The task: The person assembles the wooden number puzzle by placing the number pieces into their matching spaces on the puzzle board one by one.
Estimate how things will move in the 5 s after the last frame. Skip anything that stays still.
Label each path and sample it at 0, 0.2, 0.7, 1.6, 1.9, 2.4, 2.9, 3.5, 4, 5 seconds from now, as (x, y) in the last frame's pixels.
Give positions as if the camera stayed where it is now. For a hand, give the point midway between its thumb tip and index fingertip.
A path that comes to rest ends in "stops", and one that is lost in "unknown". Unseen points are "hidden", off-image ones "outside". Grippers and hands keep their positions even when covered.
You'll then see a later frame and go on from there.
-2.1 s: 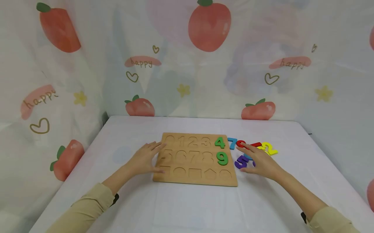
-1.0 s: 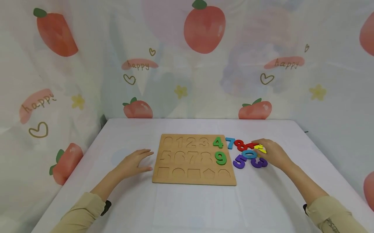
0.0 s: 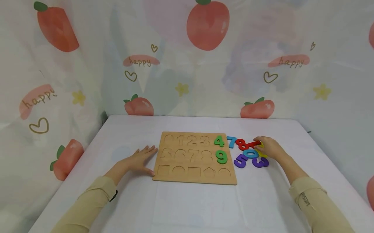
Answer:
blue number 0 piece: (251, 153) (251, 153) (251, 153) (250, 153) (250, 153) (248, 152) (240, 146) (229, 143) (224, 141) (200, 138)
right hand: (259, 144) (259, 144) (256, 144) (254, 154) (253, 154) (252, 153) (245, 149) (236, 142) (230, 137) (207, 134)

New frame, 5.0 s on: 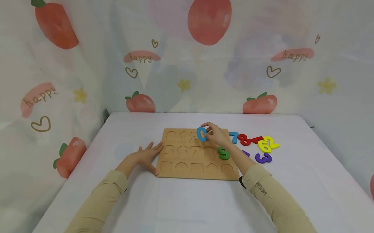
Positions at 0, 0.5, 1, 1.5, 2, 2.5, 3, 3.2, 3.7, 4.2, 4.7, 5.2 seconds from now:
blue number 0 piece: (202, 135) (191, 134) (181, 134) (176, 134) (173, 137) stops
right hand: (210, 131) (199, 133) (189, 132) (182, 131) (180, 135) (178, 136) (178, 136) (179, 135) (188, 135) (211, 129) (239, 129) (255, 137)

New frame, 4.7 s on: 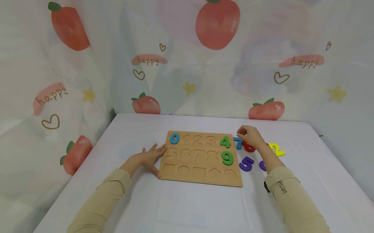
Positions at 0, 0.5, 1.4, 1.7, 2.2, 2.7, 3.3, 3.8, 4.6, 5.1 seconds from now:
red number 1 piece: (261, 146) (261, 146) (260, 144) (247, 135) (218, 137) (197, 138) (187, 136) (187, 138) stops
right hand: (243, 134) (259, 143) (262, 146) (250, 137) (223, 133) (203, 134) (194, 132) (193, 135) stops

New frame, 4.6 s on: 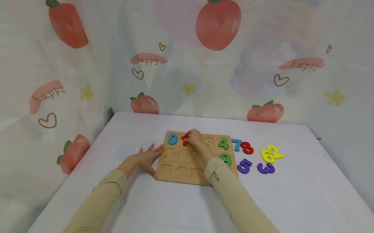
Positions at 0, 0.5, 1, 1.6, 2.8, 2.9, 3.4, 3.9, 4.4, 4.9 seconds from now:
right hand: (191, 137) (191, 137) (193, 136) (196, 139) (215, 136) (220, 136) (240, 139) (260, 142) (275, 148) (284, 153)

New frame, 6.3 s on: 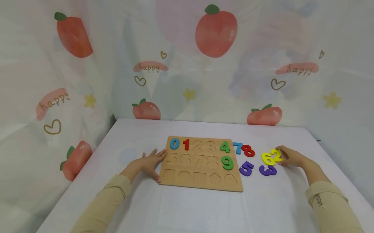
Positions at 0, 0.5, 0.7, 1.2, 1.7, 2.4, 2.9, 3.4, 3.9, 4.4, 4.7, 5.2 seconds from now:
yellow number 2 piece: (277, 155) (279, 155) (281, 155) (277, 151) (266, 148) (250, 144) (242, 141) (234, 139) (224, 138) (212, 137) (207, 139) (200, 143)
right hand: (281, 156) (284, 157) (286, 157) (281, 152) (271, 149) (255, 144) (248, 142) (239, 140) (229, 138) (218, 138) (213, 140) (205, 144)

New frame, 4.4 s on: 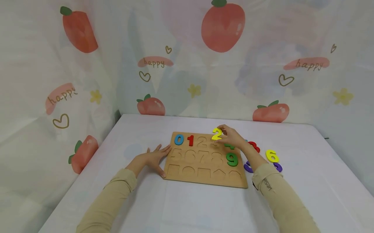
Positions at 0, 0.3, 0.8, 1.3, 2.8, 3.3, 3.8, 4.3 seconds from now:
yellow number 2 piece: (217, 134) (212, 136) (204, 140) stops
right hand: (223, 134) (217, 137) (210, 140) (208, 141) (208, 138) (214, 136) (226, 134) (241, 136)

